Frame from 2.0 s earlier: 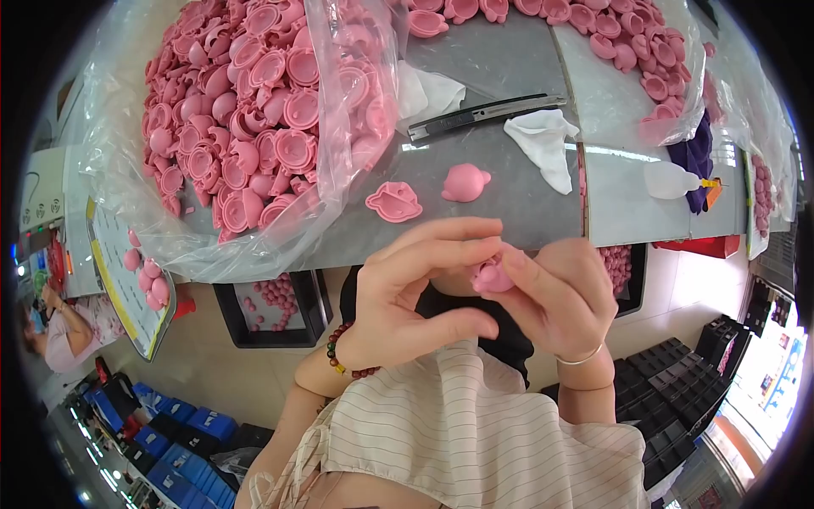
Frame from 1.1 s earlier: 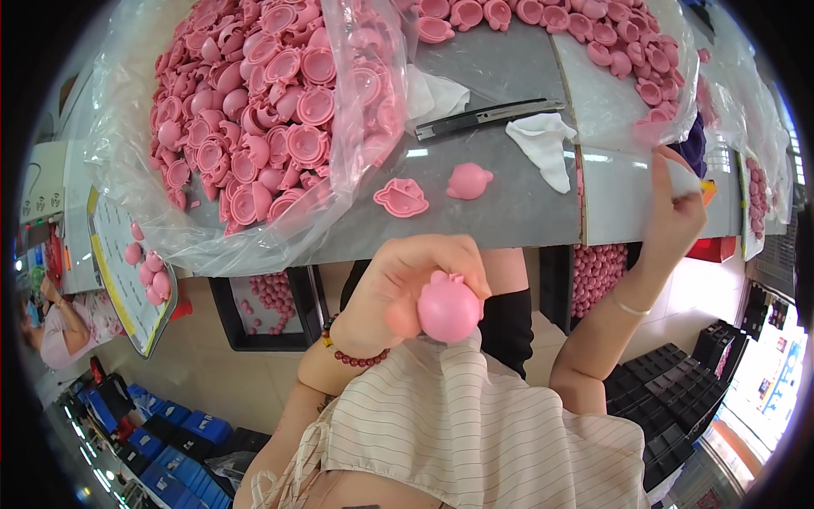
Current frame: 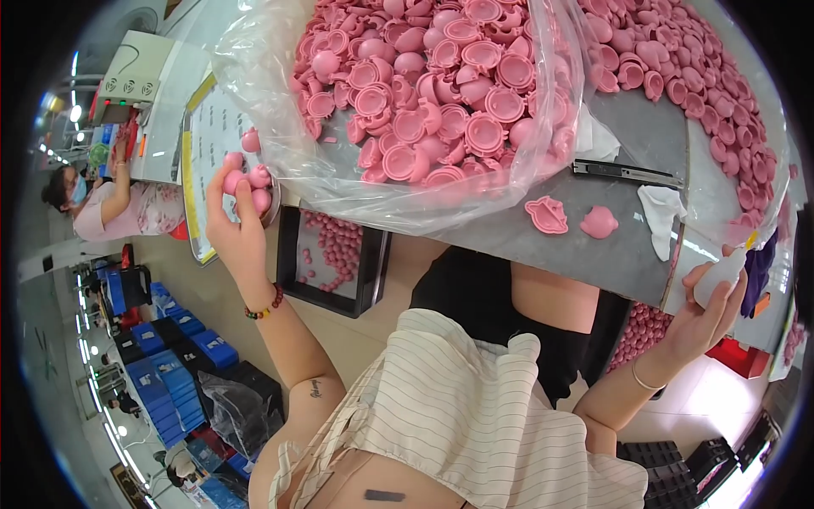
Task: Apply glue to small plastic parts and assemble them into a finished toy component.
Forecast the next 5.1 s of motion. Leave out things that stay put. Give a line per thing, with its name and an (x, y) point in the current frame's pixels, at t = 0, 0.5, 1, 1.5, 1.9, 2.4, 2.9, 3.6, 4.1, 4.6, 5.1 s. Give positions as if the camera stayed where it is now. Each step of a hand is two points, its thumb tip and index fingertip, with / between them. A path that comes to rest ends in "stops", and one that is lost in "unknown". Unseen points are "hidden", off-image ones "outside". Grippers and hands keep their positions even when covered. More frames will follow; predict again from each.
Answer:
white glue bottle with yellow nozzle: (721, 276) (713, 273) (714, 299) (710, 308) (673, 365) (665, 372) (671, 366) (661, 372) (722, 359) (735, 319) (744, 270)
pink rimmed half shell: hidden hidden (312, 182) (568, 292) (603, 293) (602, 293) (602, 293) (595, 280) (590, 274) (582, 281) (570, 274)
left hand: (241, 179)/(230, 158) (275, 121)/(261, 103) (344, 179)/(316, 192) (570, 328)/(576, 234) (581, 321)/(613, 257) (582, 317)/(608, 264) (582, 319)/(609, 266) (577, 308)/(598, 256) (574, 303)/(596, 250) (573, 300)/(579, 234) (562, 297)/(563, 225)
right hand: (731, 282)/(729, 246) (724, 280)/(719, 243) (708, 295)/(725, 273) (730, 316)/(720, 281) (660, 429)/(676, 324) (655, 433)/(667, 335) (663, 436)/(680, 337) (661, 404)/(663, 330) (732, 367)/(742, 337) (685, 168)/(716, 133) (631, 268)/(632, 230)

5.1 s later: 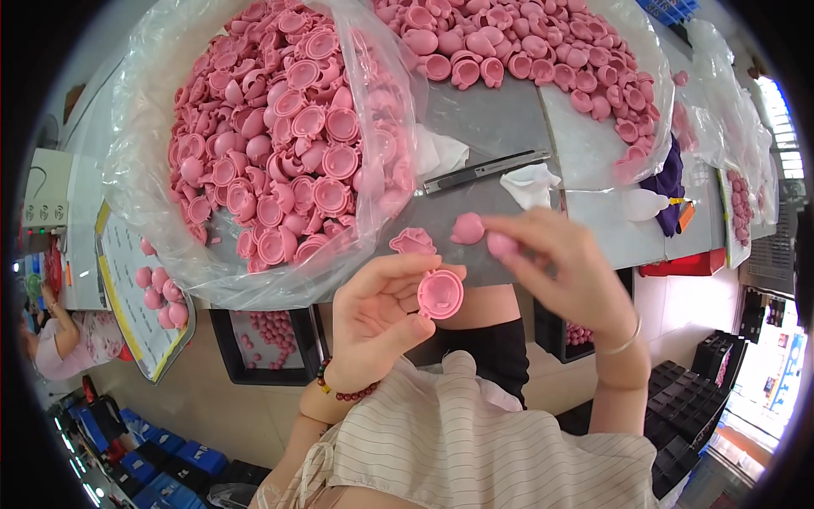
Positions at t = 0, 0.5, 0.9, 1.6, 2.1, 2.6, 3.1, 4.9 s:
white glue bottle with yellow nozzle: (640, 204) (640, 204) (640, 204) (640, 204) (665, 217) (647, 245) (631, 276) (590, 333)
pink rimmed half shell: (440, 294) (480, 301) (484, 304) (464, 305) (346, 350) (149, 298) hidden hidden
pink domed half shell: (502, 244) (496, 302) (500, 302) (470, 304) (351, 349) (150, 297) hidden hidden
left hand: (433, 320)/(424, 250) (478, 322)/(479, 273) (481, 330)/(480, 285) (484, 355)/(466, 285) (367, 400)/(354, 324) (151, 277)/(135, 280) (230, 236)/(226, 222) unknown
right hand: (512, 258)/(496, 224) (497, 309)/(504, 275) (498, 308)/(508, 278) (632, 267)/(653, 257) (650, 201)/(652, 190) (643, 241)/(646, 214) (643, 281)/(637, 237) (603, 386)/(573, 294)

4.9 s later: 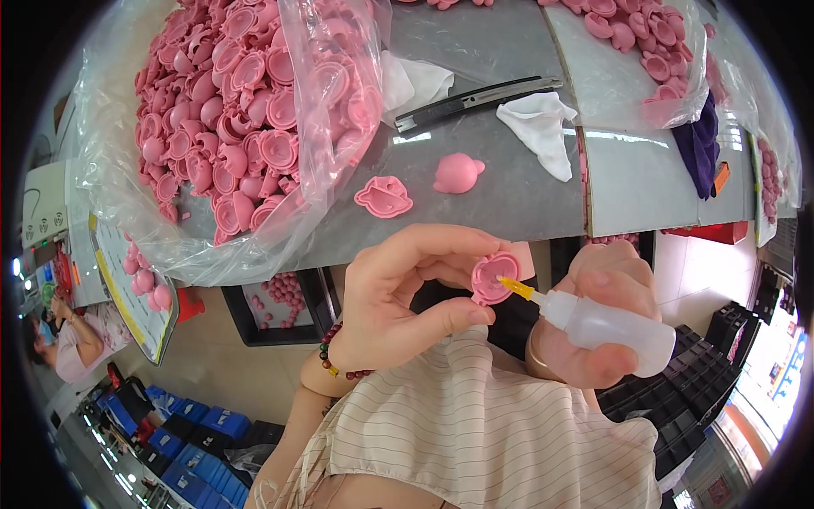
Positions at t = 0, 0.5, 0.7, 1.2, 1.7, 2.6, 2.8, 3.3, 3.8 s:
white glue bottle with yellow nozzle: (613, 331) (615, 321) (605, 324) (614, 313) (602, 328) (690, 175) (668, 158) stops
pink rimmed half shell: hidden (491, 275) (489, 273) (483, 271) (466, 259) (448, 259) (436, 266) (454, 257) hidden
right hand: (620, 403)/(596, 275) (618, 364)/(589, 270) (612, 361)/(584, 278) (627, 375)/(594, 261) (597, 354)/(586, 281) (699, 199)/(711, 182) (681, 168)/(717, 168) (725, 175)/(727, 172) (716, 167)/(727, 169)

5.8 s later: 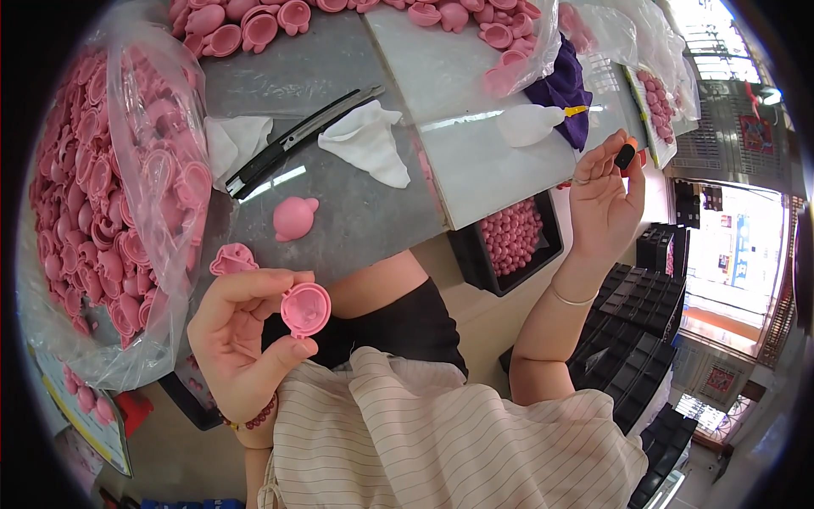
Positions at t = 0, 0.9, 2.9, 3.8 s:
orange lighter: (628, 154) (610, 148) (598, 120) (583, 104)
left hand: (320, 345)/(277, 280) (320, 341)/(283, 275) (321, 340)/(288, 276) (328, 339)/(302, 275)
right hand: (638, 163)/(632, 143) (641, 135)/(588, 119) (608, 120)/(592, 139) (505, 129)/(493, 84)

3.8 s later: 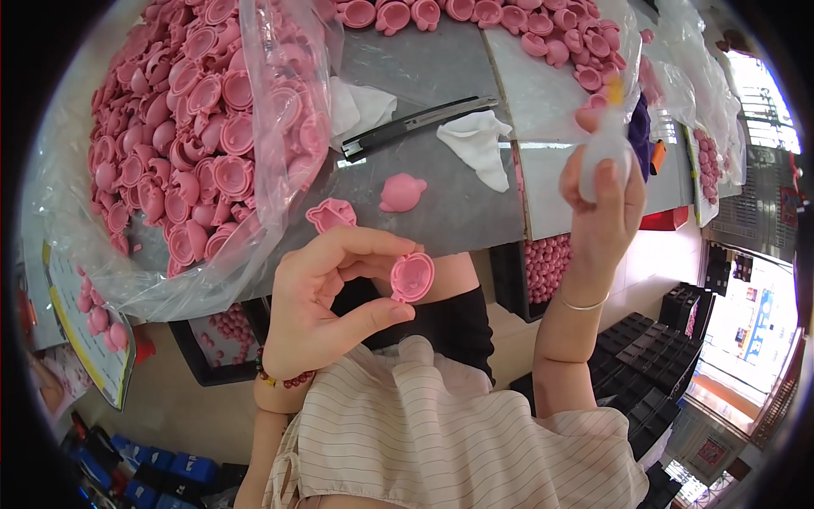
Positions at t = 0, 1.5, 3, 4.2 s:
white glue bottle with yellow nozzle: (605, 155) (559, 324) (619, 171) (619, 171)
pink rimmed half shell: (412, 277) (420, 272) (407, 298) (408, 312)
left hand: (409, 310)/(403, 245) (423, 308)/(398, 244) (408, 328)/(394, 252) (383, 348)/(402, 261)
right hand: (594, 162)/(585, 122) (599, 373)/(542, 287) (615, 174)/(654, 172) (553, 196)/(550, 175)

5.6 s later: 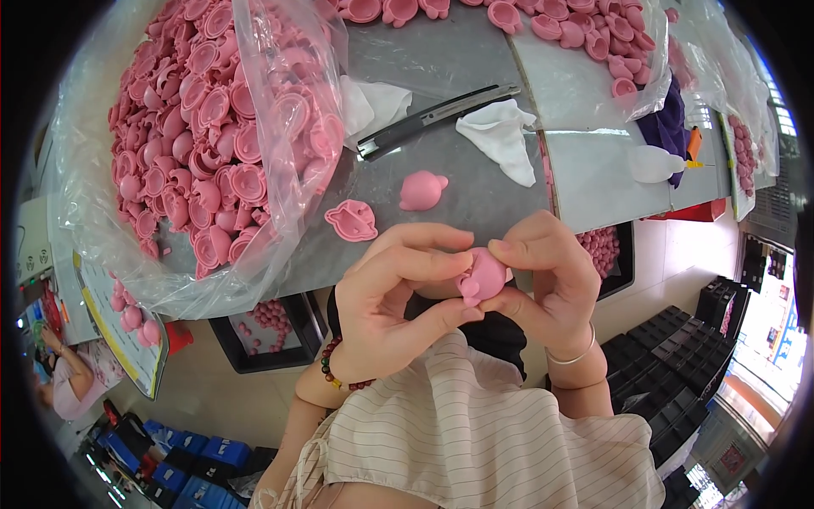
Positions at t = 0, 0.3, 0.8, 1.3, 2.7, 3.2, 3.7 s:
white glue bottle with yellow nozzle: (655, 164) (655, 164) (654, 163) (658, 152) (643, 255) (527, 336) (611, 272)
pink rimmed half shell: (472, 279) (467, 288) (428, 307) (400, 356) hidden hidden hidden
pink domed half shell: (485, 274) (468, 277) (429, 301) (402, 351) hidden hidden hidden
pink rimmed half shell: hidden hidden hidden hidden (194, 257) (436, 323) (442, 292)
left hand: (476, 321)/(463, 258) (488, 341)/(466, 251) (399, 333)/(448, 267) (365, 396)/(423, 318) (200, 245)/(182, 248) (397, 322)/(418, 293) (418, 320)/(421, 244)
right hand: (476, 304)/(495, 249) (498, 300)/(510, 293) (654, 174)/(696, 173) (645, 145)/(653, 140) (645, 275)/(631, 206) (566, 348)/(493, 307) (644, 289)/(608, 197)

